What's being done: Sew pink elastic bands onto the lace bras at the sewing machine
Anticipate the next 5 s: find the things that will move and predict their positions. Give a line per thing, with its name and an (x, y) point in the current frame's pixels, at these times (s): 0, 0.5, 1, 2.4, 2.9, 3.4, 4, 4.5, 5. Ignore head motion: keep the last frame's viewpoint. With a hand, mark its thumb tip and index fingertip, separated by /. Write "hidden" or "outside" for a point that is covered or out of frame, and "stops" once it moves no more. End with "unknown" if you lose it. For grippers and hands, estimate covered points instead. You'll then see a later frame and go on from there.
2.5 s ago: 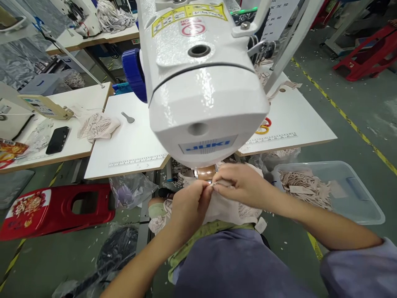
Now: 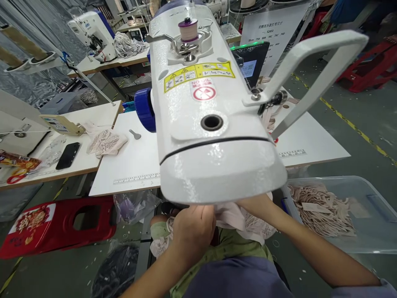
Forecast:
pale pink lace bra: (239, 219) (232, 214) (221, 239) (232, 233) (234, 242) (221, 254) (221, 249) (220, 248) (218, 244)
red and yellow scissors: (270, 145) (270, 145) (270, 145) (270, 145) (266, 173) (260, 208) (230, 246) (233, 247) (238, 251)
left hand: (207, 207)/(212, 199) (199, 206)/(197, 202) unknown
right hand: (223, 189)/(216, 175) (228, 193)/(225, 186) (208, 251)/(205, 242) (234, 188)/(227, 188) unknown

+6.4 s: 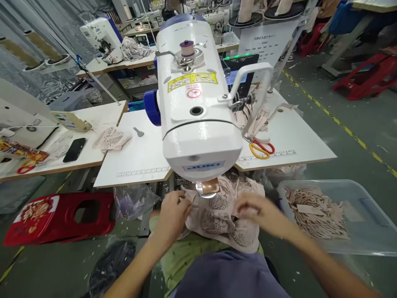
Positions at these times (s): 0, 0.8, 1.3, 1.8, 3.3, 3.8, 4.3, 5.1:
pale pink lace bra: (223, 220) (226, 203) (230, 204) (229, 203) (233, 202) (216, 232) (247, 264) (228, 248)
left hand: (189, 203)/(190, 207) (207, 196)/(211, 190) (205, 192)/(208, 192) (202, 194)/(202, 189) (202, 189)/(206, 186) (155, 233)/(159, 235) (246, 266)/(238, 252) (220, 218)/(213, 232)
right hand: (234, 205)/(233, 210) (215, 170)/(217, 171) unknown

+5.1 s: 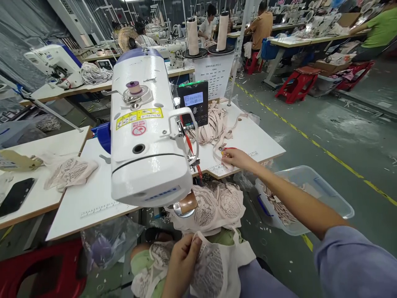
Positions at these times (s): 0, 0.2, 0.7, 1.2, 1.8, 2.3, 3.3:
pale pink lace bra: (214, 267) (214, 266) (213, 265) (200, 282) (203, 281) (196, 275) (199, 242)
pink elastic band: (218, 151) (221, 157) (220, 156) (216, 232) (206, 222) (197, 224) hidden
left hand: (201, 235)/(199, 253) (199, 235)/(196, 253) (198, 232)/(196, 249) (192, 245)/(193, 247) (201, 243)/(190, 263) (197, 242)/(187, 259) (186, 220)/(194, 213)
right hand: (224, 158)/(224, 159) (227, 165)/(227, 166) (220, 147)/(225, 150) (224, 194)/(222, 201) (204, 218)/(202, 224) (191, 242)/(189, 250) unknown

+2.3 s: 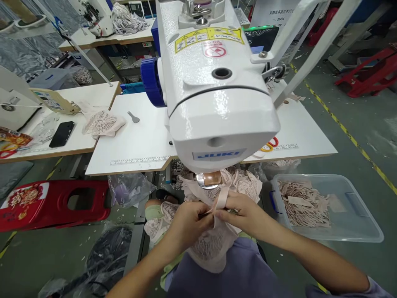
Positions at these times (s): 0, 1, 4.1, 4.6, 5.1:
pale pink lace bra: (212, 242) (218, 215) (229, 202) (227, 202) (225, 202)
left hand: (216, 214)/(204, 226) (208, 192)/(215, 187) (220, 194)/(217, 177) (216, 195)/(216, 176) (204, 186)/(200, 176)

